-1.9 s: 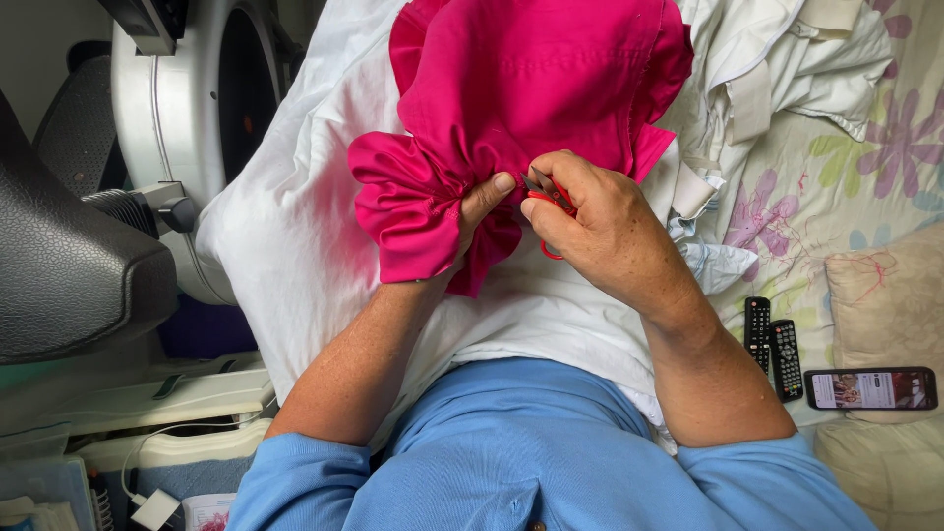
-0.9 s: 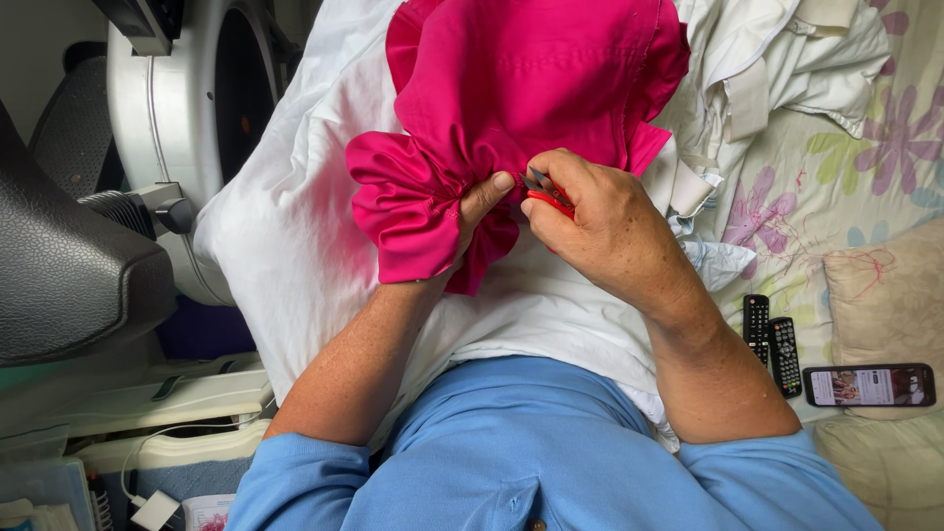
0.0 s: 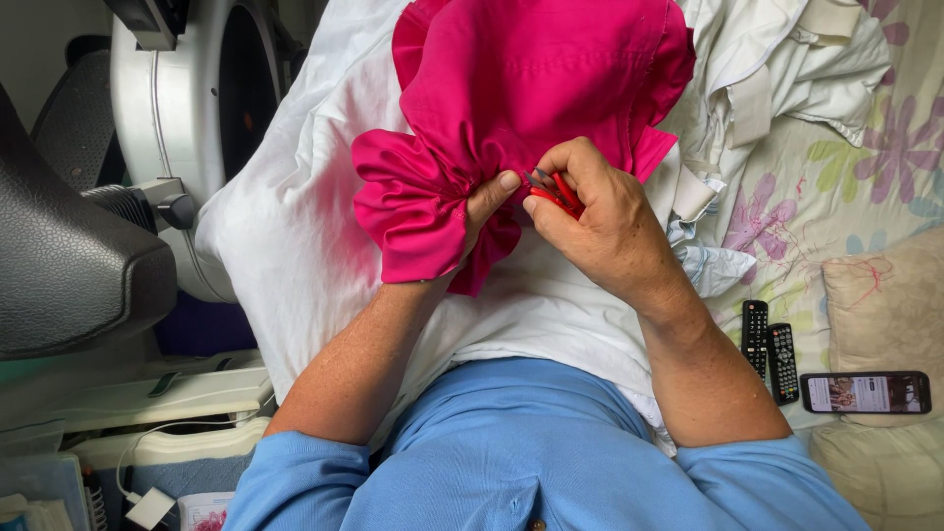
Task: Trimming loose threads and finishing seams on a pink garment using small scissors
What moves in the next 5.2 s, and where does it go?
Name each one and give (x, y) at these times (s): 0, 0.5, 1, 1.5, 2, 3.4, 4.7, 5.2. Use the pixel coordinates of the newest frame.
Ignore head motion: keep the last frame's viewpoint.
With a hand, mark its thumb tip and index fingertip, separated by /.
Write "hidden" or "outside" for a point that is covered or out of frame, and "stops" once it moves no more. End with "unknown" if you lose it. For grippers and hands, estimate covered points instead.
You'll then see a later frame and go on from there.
small red scissors: (556, 195) (555, 191) (567, 196) (598, 186) (574, 193) (581, 156) (553, 188) (556, 189)
left hand: (521, 179)/(500, 171) (533, 177)/(508, 167) (531, 174)/(504, 165) (529, 172)/(499, 153) (528, 179)/(509, 158) (528, 168)/(517, 154) (524, 170)/(519, 148) (523, 169)/(521, 144)
right hand: (537, 201)/(541, 176) (536, 200)/(540, 175) (537, 201)/(541, 172) (560, 176)/(573, 167) (548, 172)/(542, 170) (551, 154)/(560, 136) (527, 198)/(546, 183) (527, 194)/(542, 180)

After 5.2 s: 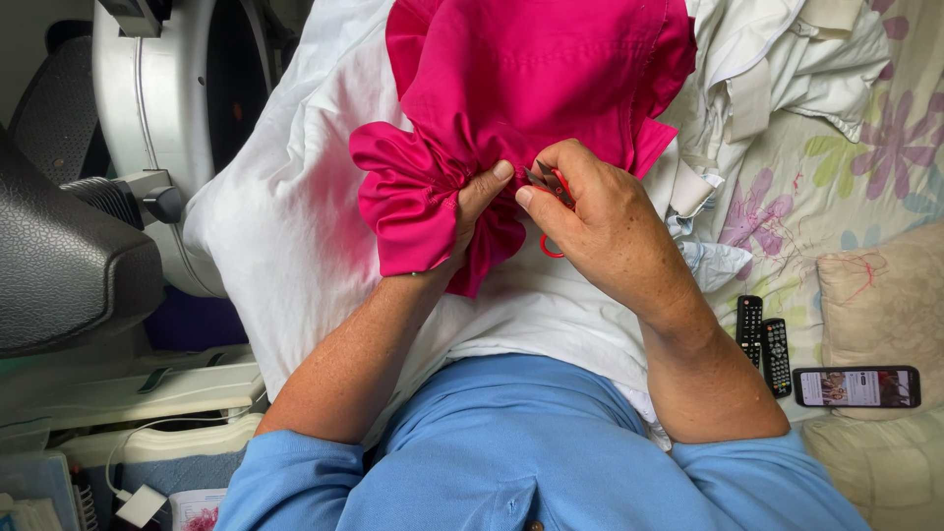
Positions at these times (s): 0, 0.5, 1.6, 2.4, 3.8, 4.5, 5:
small red scissors: (555, 189) (555, 188) (557, 140) (556, 189) stops
left hand: (520, 168)/(518, 142) (522, 168)/(518, 140) (510, 170)/(506, 135) (513, 167)/(496, 141) (517, 177)/(494, 178) stops
right hand: (525, 194)/(540, 179) (527, 192)/(540, 182) (505, 148)/(508, 144) (534, 200)/(546, 175) (546, 204)/(547, 177) stops

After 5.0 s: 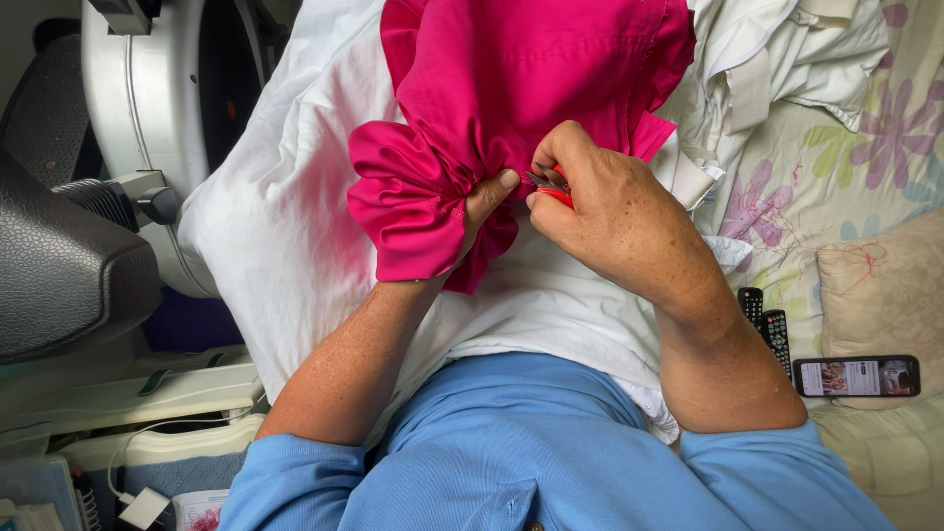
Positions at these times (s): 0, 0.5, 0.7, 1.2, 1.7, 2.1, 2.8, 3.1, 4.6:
small red scissors: (555, 189) (556, 190) (553, 189) (555, 188) (553, 188) (558, 188) (559, 188) (556, 187) (534, 172)
left hand: (512, 171)/(494, 171) (514, 174)/(492, 171) (514, 174)/(490, 176) (512, 172)/(486, 172) (513, 173)/(495, 172) (513, 171)/(485, 181) (514, 170)/(488, 170) (514, 174)/(489, 185) (498, 160)/(473, 131)
right hand: (550, 203)/(548, 176) (550, 202)/(548, 174) (549, 202)/(548, 174) (545, 201)/(544, 174) (548, 201)/(545, 174) (541, 197)/(542, 174) (539, 198)/(542, 174) (540, 197)/(542, 175) (517, 159)/(517, 161)

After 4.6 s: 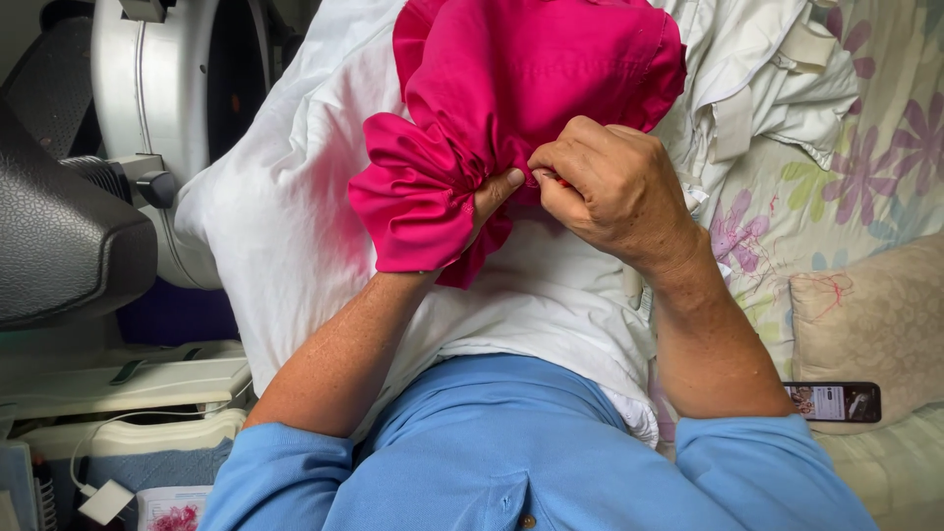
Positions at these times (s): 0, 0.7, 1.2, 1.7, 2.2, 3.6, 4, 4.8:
small red scissors: (552, 176) (570, 171) (563, 173) (632, 163) (574, 174) (807, 270) (750, 188) (566, 168)
left hand: (513, 164)/(488, 137) (506, 155)/(483, 124) (504, 153)/(481, 117) (501, 145)/(477, 107) (496, 149)/(469, 106) (506, 157)/(465, 98) (473, 148)/(478, 121) (471, 143)/(471, 127)
right hand: (536, 162)/(536, 164) (540, 156)/(535, 152) (537, 158)/(538, 163) (613, 143)/(612, 143) (543, 157)/(539, 148) (802, 249)/(807, 264) (716, 187)/(738, 158) (523, 161)/(523, 169)

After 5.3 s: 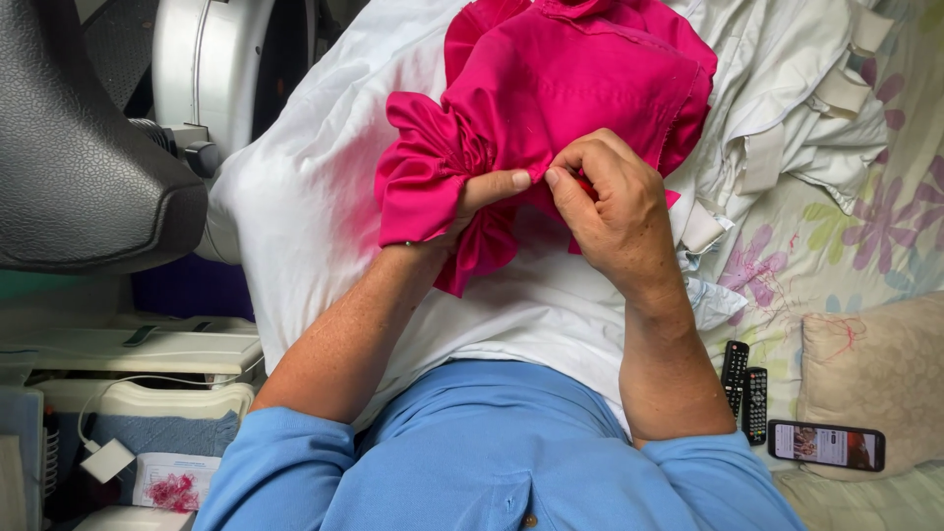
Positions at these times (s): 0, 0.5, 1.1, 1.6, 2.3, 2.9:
small red scissors: (584, 183) (590, 185) (570, 346) (568, 204) (573, 202) (576, 199)
left hand: (504, 134)/(505, 126) (527, 136)/(527, 131) (506, 155)/(509, 134) (518, 161)/(527, 141) (525, 169)/(544, 163) (508, 164)/(544, 164)
right hand: (551, 163)/(553, 172) (556, 158)/(559, 164) (552, 336)/(552, 311) (555, 207)/(550, 193) (556, 198)/(547, 186) (558, 199)/(547, 184)

